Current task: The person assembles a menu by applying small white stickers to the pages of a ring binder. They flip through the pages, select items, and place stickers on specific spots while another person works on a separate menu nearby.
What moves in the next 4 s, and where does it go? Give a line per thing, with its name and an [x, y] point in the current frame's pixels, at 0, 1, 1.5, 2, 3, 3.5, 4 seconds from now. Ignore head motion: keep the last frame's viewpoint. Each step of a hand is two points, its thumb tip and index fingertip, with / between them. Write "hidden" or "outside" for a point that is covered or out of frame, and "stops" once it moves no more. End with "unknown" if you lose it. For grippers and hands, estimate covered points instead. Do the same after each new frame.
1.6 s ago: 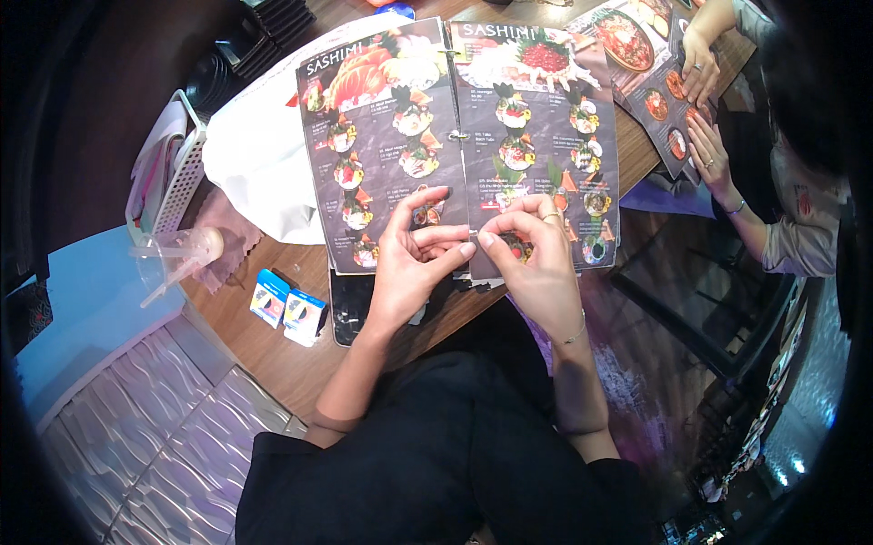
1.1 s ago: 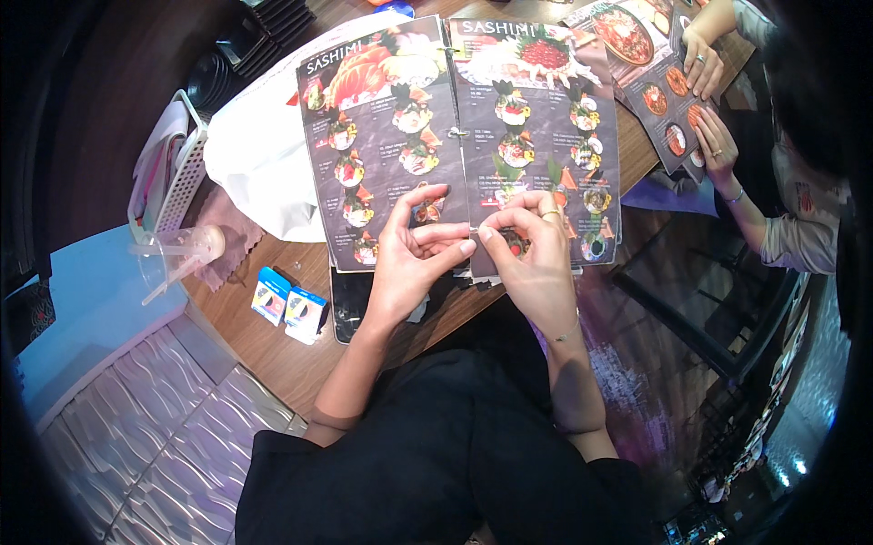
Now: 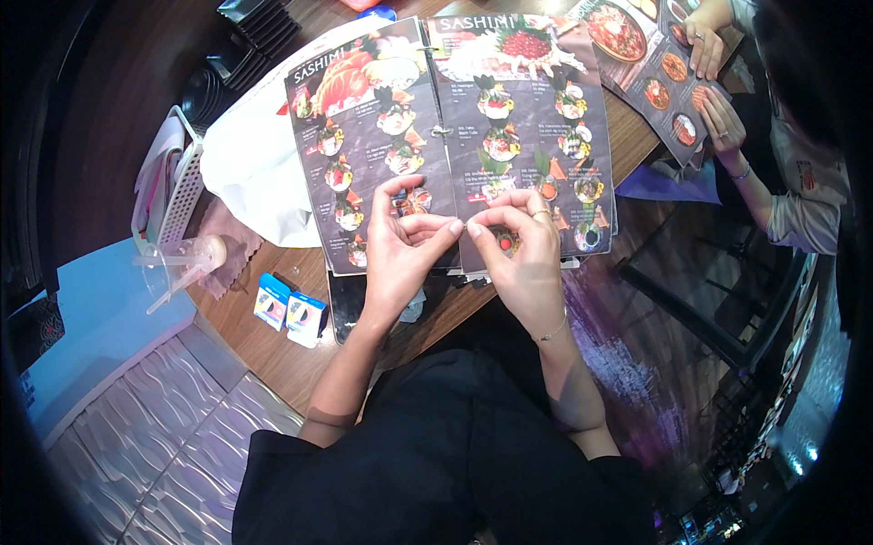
dark sashimi menu page with salmon platter on reverse: [521, 139] [515, 145] [518, 144] [527, 143] [535, 125] stops
left hand: [458, 226]/[420, 184] [455, 221]/[412, 182] [457, 220]/[410, 180] [435, 205]/[407, 174] [440, 205]/[420, 174] [458, 217]/[431, 183] [447, 212]/[426, 183]
right hand: [476, 227]/[482, 226] [600, 221]/[617, 200] [603, 222]/[616, 199] [596, 229]/[627, 196] [603, 226]/[634, 194] stops

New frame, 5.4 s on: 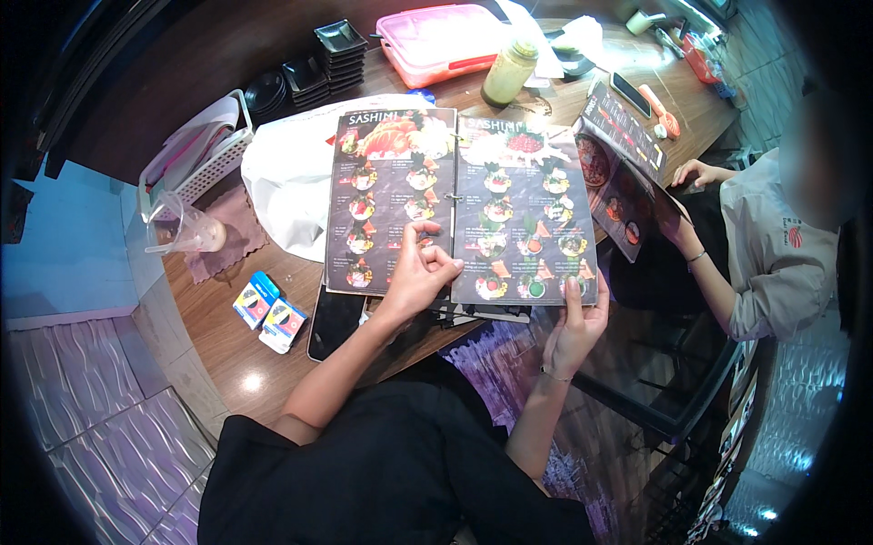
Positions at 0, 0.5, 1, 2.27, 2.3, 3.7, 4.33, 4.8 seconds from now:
dark sashimi menu page with salmon platter on reverse: [522, 208] [524, 206] [501, 191] [392, 192] stops
left hand: [460, 263]/[438, 232] [436, 266]/[430, 242] [398, 254]/[412, 255] [366, 258]/[347, 221] [375, 261]/[361, 225] [463, 284]/[463, 274] stops
right hand: [571, 280]/[589, 265] [541, 279]/[547, 268] [477, 286]/[495, 255] [562, 288]/[569, 281] [563, 287]/[569, 282] [521, 291]/[524, 281] [471, 278]/[474, 269] [470, 279]/[472, 267]

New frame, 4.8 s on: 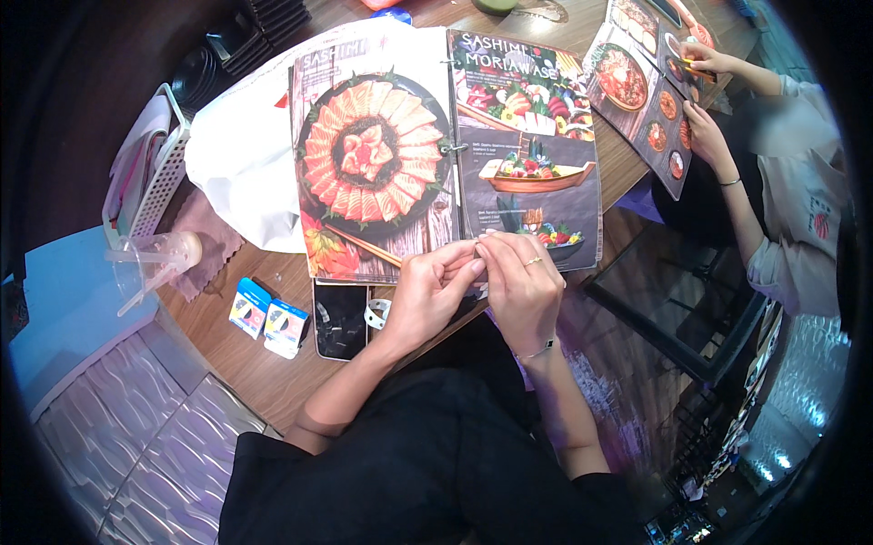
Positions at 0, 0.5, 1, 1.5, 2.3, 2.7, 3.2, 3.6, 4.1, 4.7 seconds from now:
Sashimi Moriawase menu page with boat photos: [525, 153] [525, 153] [525, 153] [525, 153] [525, 153] [525, 153] [536, 162] [544, 163] [552, 160] [556, 155]
left hand: [480, 265]/[486, 245] [481, 264]/[487, 249] [482, 263]/[489, 250] [484, 266]/[488, 246] [485, 263]/[489, 249] [478, 259]/[474, 234] [480, 264]/[474, 242] [462, 250]/[471, 232] [453, 256]/[472, 235] [447, 264]/[466, 232]
right hand: [488, 252]/[489, 238] [496, 249]/[495, 240] [497, 248]/[498, 240] [495, 248]/[495, 237] [498, 249]/[500, 241] [498, 291]/[501, 286] [502, 262]/[507, 243] [494, 260]/[503, 240] [491, 254]/[511, 237] [478, 253]/[494, 245]

